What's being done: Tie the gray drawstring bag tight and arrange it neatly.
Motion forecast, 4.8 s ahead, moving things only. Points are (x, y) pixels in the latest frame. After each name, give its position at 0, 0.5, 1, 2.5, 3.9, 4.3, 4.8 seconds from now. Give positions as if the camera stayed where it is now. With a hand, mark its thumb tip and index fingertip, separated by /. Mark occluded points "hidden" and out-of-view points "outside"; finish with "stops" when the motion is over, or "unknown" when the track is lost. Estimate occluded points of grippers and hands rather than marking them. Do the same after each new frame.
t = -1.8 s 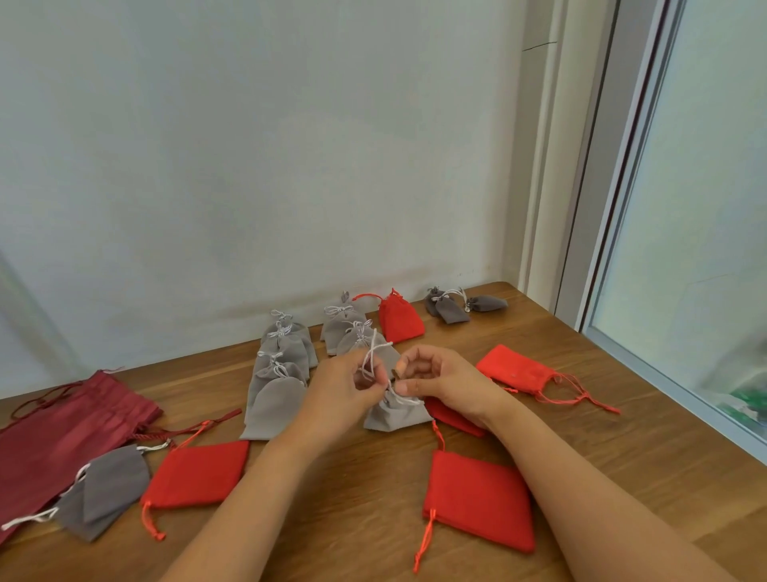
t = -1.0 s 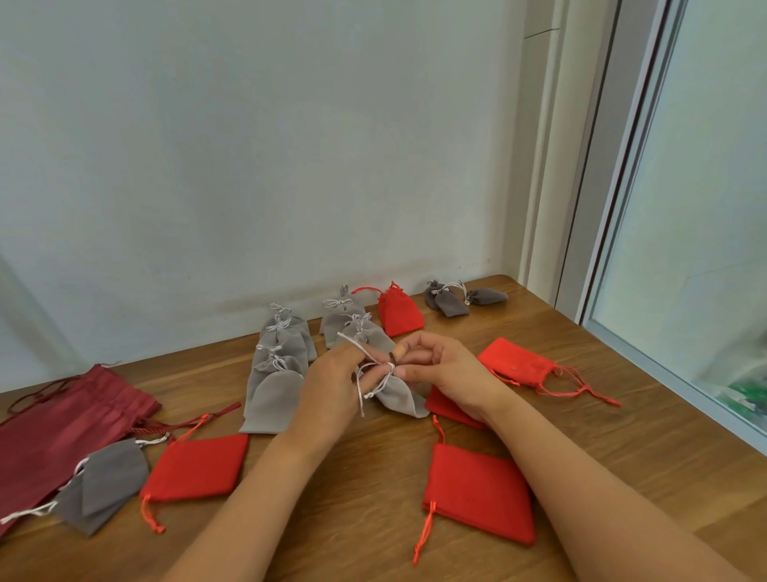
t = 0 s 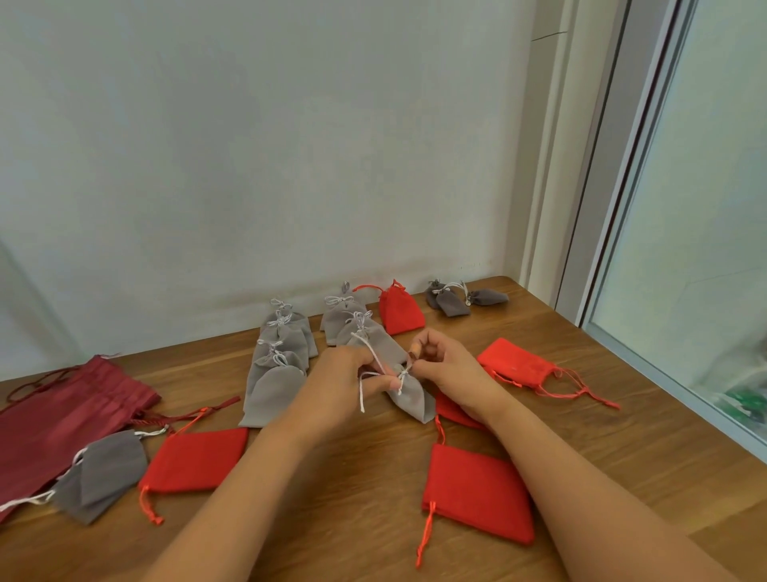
light gray drawstring bag: (412, 397) (412, 393) (416, 386) (404, 398) (401, 378) (393, 351) (404, 360)
red drawstring bag: (455, 408) (455, 408) (470, 388) (472, 380) (468, 372) (472, 368) (472, 368)
left hand: (400, 381)/(397, 380) (395, 370)/(395, 373) (396, 367)/(398, 368) (377, 361)/(380, 372) (376, 363)/(377, 361) (378, 365)/(377, 365) (386, 379)/(387, 368)
right hand: (408, 372)/(411, 357) (404, 366)/(416, 350) (405, 359)/(408, 347) (383, 367)/(380, 360) (374, 372)/(380, 375) (380, 381)/(385, 381) (390, 356)/(388, 341)

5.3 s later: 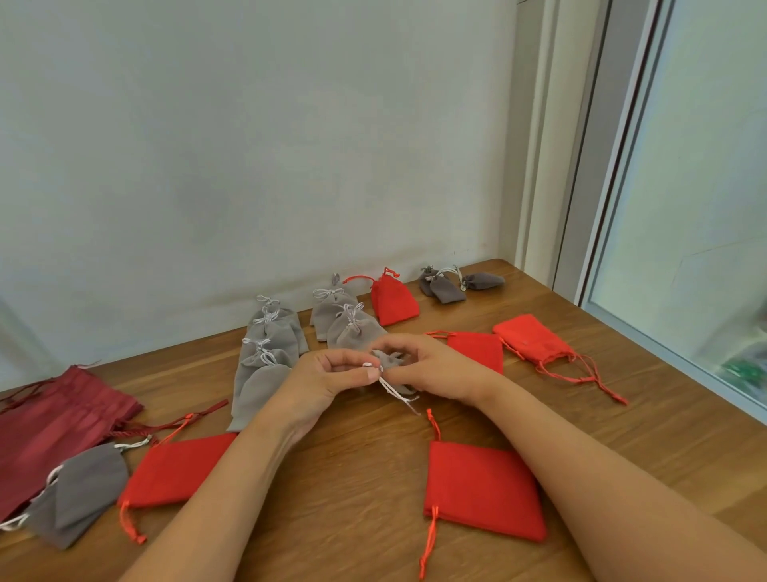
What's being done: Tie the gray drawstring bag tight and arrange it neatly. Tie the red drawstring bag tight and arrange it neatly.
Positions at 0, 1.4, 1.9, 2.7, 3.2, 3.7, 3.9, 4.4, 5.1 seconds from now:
light gray drawstring bag: (394, 371) (384, 400) (388, 403) (380, 395) (372, 369) (378, 369) stops
red drawstring bag: (477, 353) (477, 353) (477, 353) (477, 353) (477, 353) (477, 353) (477, 353) (470, 365) (438, 372)
left hand: (382, 377)/(383, 367) (378, 360)/(383, 352) (377, 361)/(380, 359) (366, 343)/(375, 347) (366, 341)/(355, 334) (351, 324)/(342, 294) (430, 318)/(432, 298) (419, 338)/(422, 322) (422, 346)/(417, 339)
right hand: (385, 376)/(364, 360) (384, 365)/(392, 350) (397, 364)/(406, 349) (407, 351)/(414, 339) (452, 312)/(446, 310) (521, 319)/(511, 312) (513, 326)/(499, 324) (489, 320)/(487, 326) (434, 335)/(436, 325)

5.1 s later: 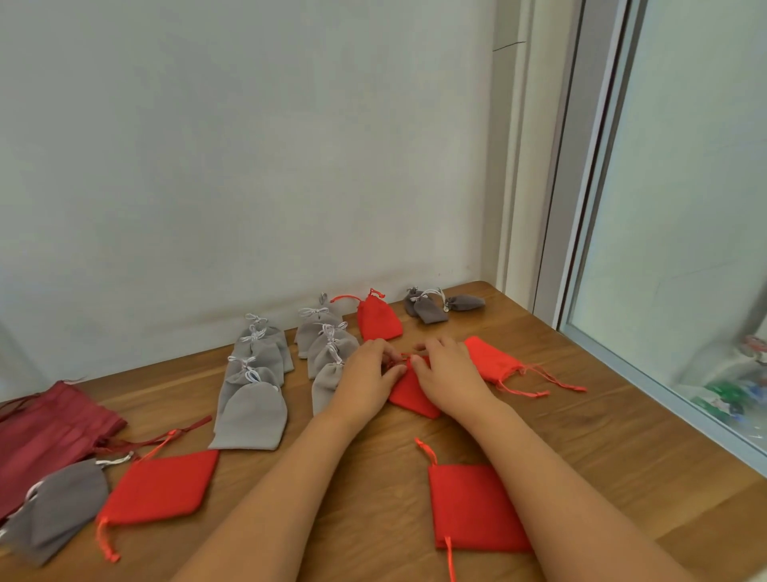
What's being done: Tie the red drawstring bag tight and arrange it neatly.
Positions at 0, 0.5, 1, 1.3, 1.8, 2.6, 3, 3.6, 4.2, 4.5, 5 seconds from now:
red drawstring bag: (412, 391) (410, 393) (400, 378) (392, 379) (369, 381) (362, 363) (383, 357) (368, 357) (368, 363) (368, 360) (378, 356)
left hand: (403, 365)/(399, 359) (390, 350)/(391, 343) (393, 348)/(384, 336) (390, 360)/(387, 346) (395, 357)/(398, 340) (350, 321)/(361, 321) (347, 325)/(347, 333) (376, 338)/(388, 347) (381, 344)/(387, 355) (376, 341)/(386, 351) (370, 336)/(383, 338)
right hand: (414, 355)/(417, 345) (407, 370)/(414, 357) (407, 349)/(399, 335) (392, 337)/(387, 333) (387, 328)/(385, 322) (402, 337)/(388, 325) (423, 301)/(415, 314) (395, 321)/(388, 337) (374, 342)/(369, 337) (380, 348)/(392, 333) (386, 333)/(381, 335)

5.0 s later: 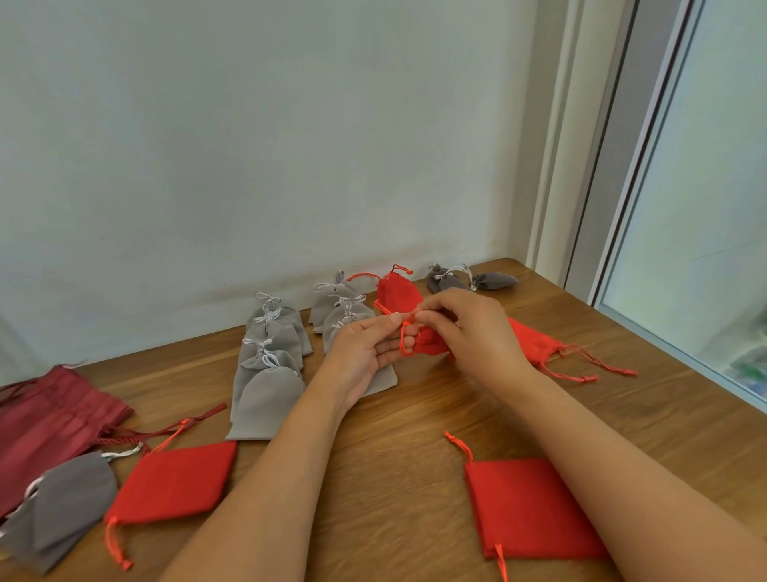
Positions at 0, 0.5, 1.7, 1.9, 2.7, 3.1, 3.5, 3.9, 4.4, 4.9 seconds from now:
red drawstring bag: (429, 338) (432, 319) (444, 366) (446, 364) (456, 327) (431, 349) (427, 370) (473, 374) (458, 348) (468, 358)
left hand: (400, 316)/(414, 318) (409, 332)/(413, 318) (420, 334)/(421, 324) (416, 327)/(414, 320) (421, 319)/(421, 328) (424, 291)/(426, 306) (422, 309)/(424, 332) (435, 337)/(442, 343) (436, 314)/(433, 344) (447, 309)/(436, 348)
right hand: (420, 313)/(414, 314) (433, 326)/(411, 307) (425, 338)/(419, 324) (453, 324)/(436, 322) (483, 270)/(489, 299) (463, 277)/(471, 307) (429, 310)/(417, 311) (425, 319)/(418, 299) (431, 312)/(421, 297) (434, 310)/(436, 293)

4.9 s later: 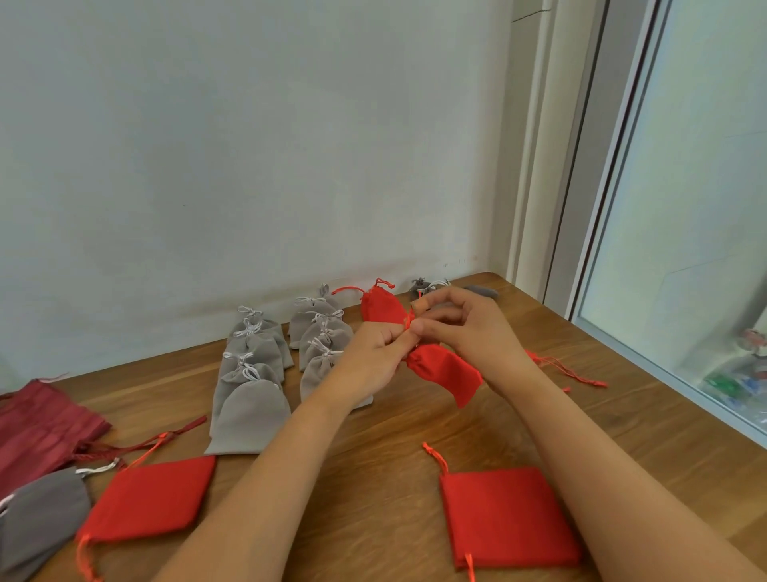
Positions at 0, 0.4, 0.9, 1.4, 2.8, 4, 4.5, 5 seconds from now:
red drawstring bag: (445, 371) (447, 360) (429, 339) (429, 338) (431, 390) (438, 362) (443, 367) (410, 376)
left hand: (425, 323)/(414, 361) (414, 320)/(416, 349) (404, 333)/(407, 323) (410, 343)/(408, 330) (416, 342)/(420, 336) (425, 336)/(428, 342) (420, 336)/(421, 345) (394, 311)/(403, 325)
right hand: (412, 324)/(414, 308) (425, 311)/(430, 288) (415, 318)/(431, 302) (424, 344)/(404, 326) (424, 351)/(450, 325) (448, 325)/(460, 324) (446, 322)/(455, 318) (423, 336)/(428, 330)

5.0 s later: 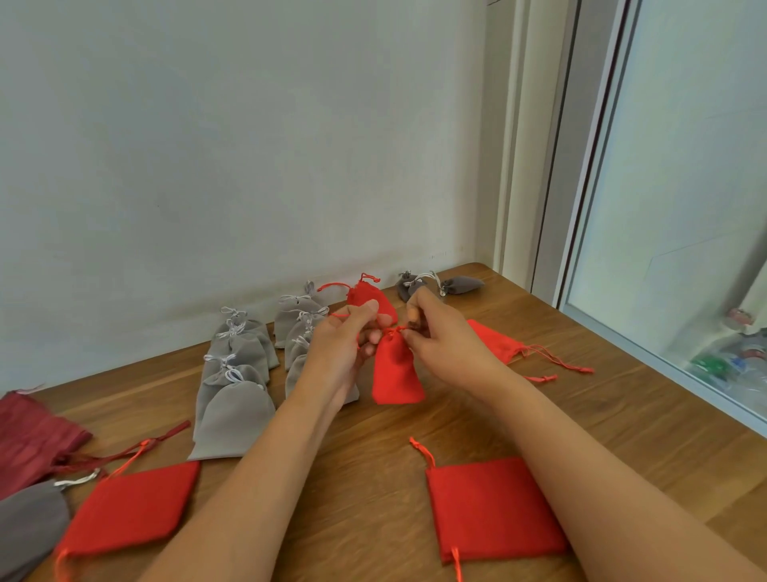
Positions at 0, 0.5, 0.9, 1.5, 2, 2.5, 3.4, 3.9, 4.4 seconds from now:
red drawstring bag: (395, 371) (408, 378) (409, 395) (412, 379) (411, 377) (409, 374) (409, 372) (405, 349) (422, 325)
red drawstring bag with long cords: (496, 342) (496, 342) (496, 342) (503, 326) (526, 316) stops
left hand: (377, 305)/(386, 320) (385, 318)/(391, 327) (381, 353)/(390, 361) (399, 332)/(399, 346) (392, 325)/(389, 351) (386, 314)/(390, 340) (389, 319)/(397, 336) (385, 326)/(384, 328) (393, 328)/(391, 324)
right hand: (407, 330)/(412, 323) (397, 329)/(397, 326) (391, 339)/(394, 335) (406, 321)/(418, 314) (395, 333)/(383, 321) (396, 327)/(384, 311) (395, 316)/(387, 319) (391, 321)/(382, 326) (394, 326)/(390, 331)

